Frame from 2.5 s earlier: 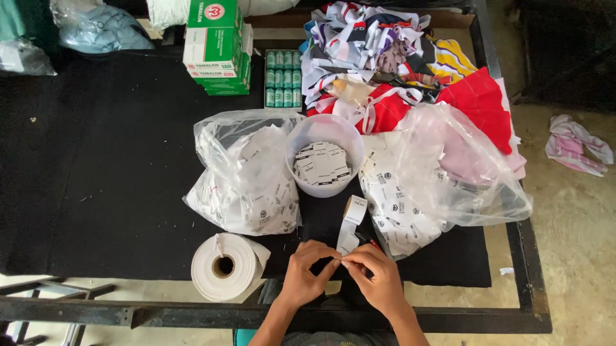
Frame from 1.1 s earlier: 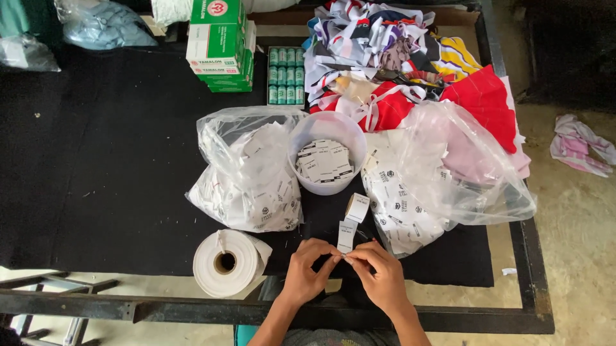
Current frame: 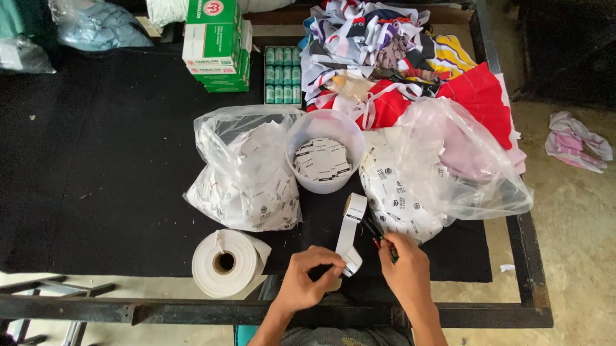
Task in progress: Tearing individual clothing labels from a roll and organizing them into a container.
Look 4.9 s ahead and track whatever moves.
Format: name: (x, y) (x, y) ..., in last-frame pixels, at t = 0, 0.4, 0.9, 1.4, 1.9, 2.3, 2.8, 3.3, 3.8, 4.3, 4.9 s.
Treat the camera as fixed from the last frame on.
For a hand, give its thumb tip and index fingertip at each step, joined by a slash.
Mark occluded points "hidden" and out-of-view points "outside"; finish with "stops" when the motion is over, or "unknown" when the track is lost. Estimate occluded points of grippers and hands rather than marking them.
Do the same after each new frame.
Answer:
black thread snips with red and green handles: (378, 236) (381, 245) (375, 239) (372, 233) (372, 233) (372, 233) (372, 233) (374, 247) (352, 240) (341, 247) (308, 239)
left hand: (341, 265)/(346, 265) (341, 252)/(340, 247) (339, 251)/(341, 246) (343, 254)/(344, 251) (338, 256)/(340, 253) (341, 258)/(346, 252) (334, 258)/(339, 252) (394, 282)/(386, 267) (339, 269)/(351, 256) (333, 258)/(326, 247) (316, 245)/(313, 230)
right hand: (384, 245)/(383, 238) (389, 249)/(386, 235) (372, 251)/(380, 224) (353, 261)/(349, 248) (348, 260)/(345, 256) (350, 263)/(353, 243) (359, 253)/(352, 240) (367, 226)/(366, 219) (376, 233)/(372, 227) (384, 232)/(382, 225) (364, 244)/(361, 238)

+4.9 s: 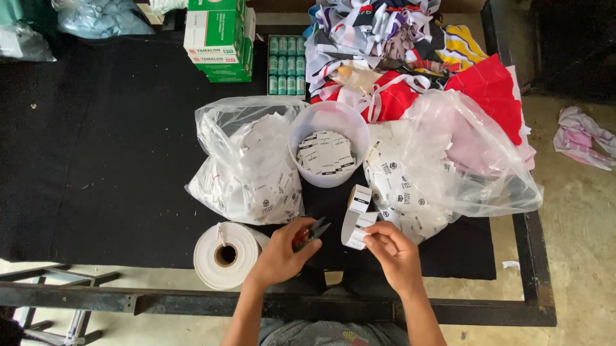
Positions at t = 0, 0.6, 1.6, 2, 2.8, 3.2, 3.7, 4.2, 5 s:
black thread snips with red and green handles: (311, 234) (322, 245) (328, 245) stops
left hand: (319, 240)/(316, 225) (331, 251)/(334, 235) (336, 253)/(335, 244) (339, 248)/(340, 243) (338, 248)/(332, 256) (339, 247)/(323, 258) (336, 247)/(342, 238) (337, 248)/(339, 250) (336, 245)/(344, 238)
right hand: (367, 240)/(365, 234) (360, 240)/(354, 231) (352, 249)/(346, 234) (352, 248)/(348, 232) (351, 248)/(346, 234) (350, 249)/(345, 235) stops

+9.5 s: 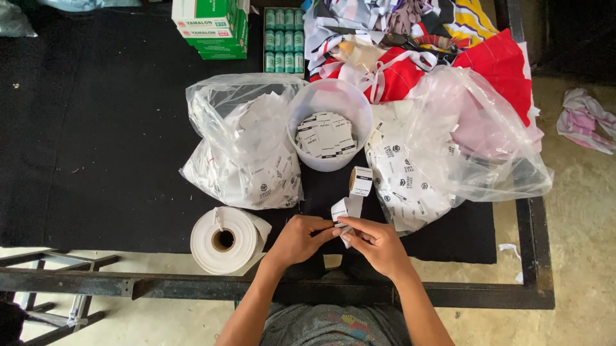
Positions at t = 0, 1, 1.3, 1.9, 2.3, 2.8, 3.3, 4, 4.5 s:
black thread snips with red and green handles: (328, 227) (328, 227) (328, 226) (328, 226) (330, 225) (324, 214) (317, 218) (316, 219) (329, 210)
cut piece of white printed labels: hidden hidden hidden hidden (352, 212) (353, 213) (337, 211) (340, 217) (333, 121)
left hand: (338, 229)/(343, 224) (340, 227)/(344, 225) (340, 227)/(342, 226) (341, 228)/(342, 224) (337, 230)/(338, 221) (327, 214)/(331, 213) (339, 217)/(327, 235) (336, 219)/(333, 227) (323, 201)/(347, 212)
right hand: (345, 236)/(337, 216) (344, 235)/(336, 212) (343, 236)/(335, 213) (343, 236)/(336, 212) (356, 227)/(351, 214) (359, 226)/(356, 219) (351, 242)/(342, 233) (350, 233)/(345, 227) (340, 128)/(334, 117)

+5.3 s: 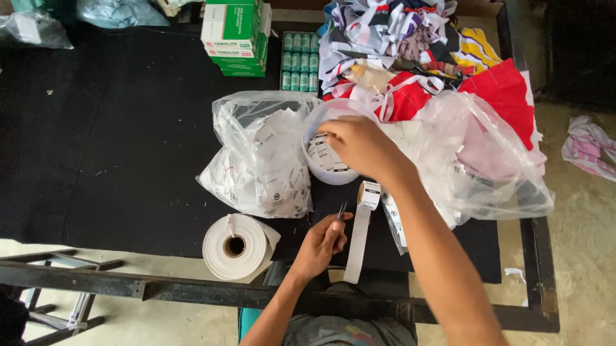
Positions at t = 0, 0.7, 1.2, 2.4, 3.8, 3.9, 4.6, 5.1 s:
left hand: (336, 221)/(352, 224) (344, 219)/(336, 205) (345, 216)/(338, 200) (359, 251)/(357, 239) (358, 244)/(360, 239) stops
right hand: (329, 135)/(316, 130) (359, 267)/(357, 264) (372, 247)/(369, 245) (372, 248)/(369, 238) (364, 246)/(362, 240) stops

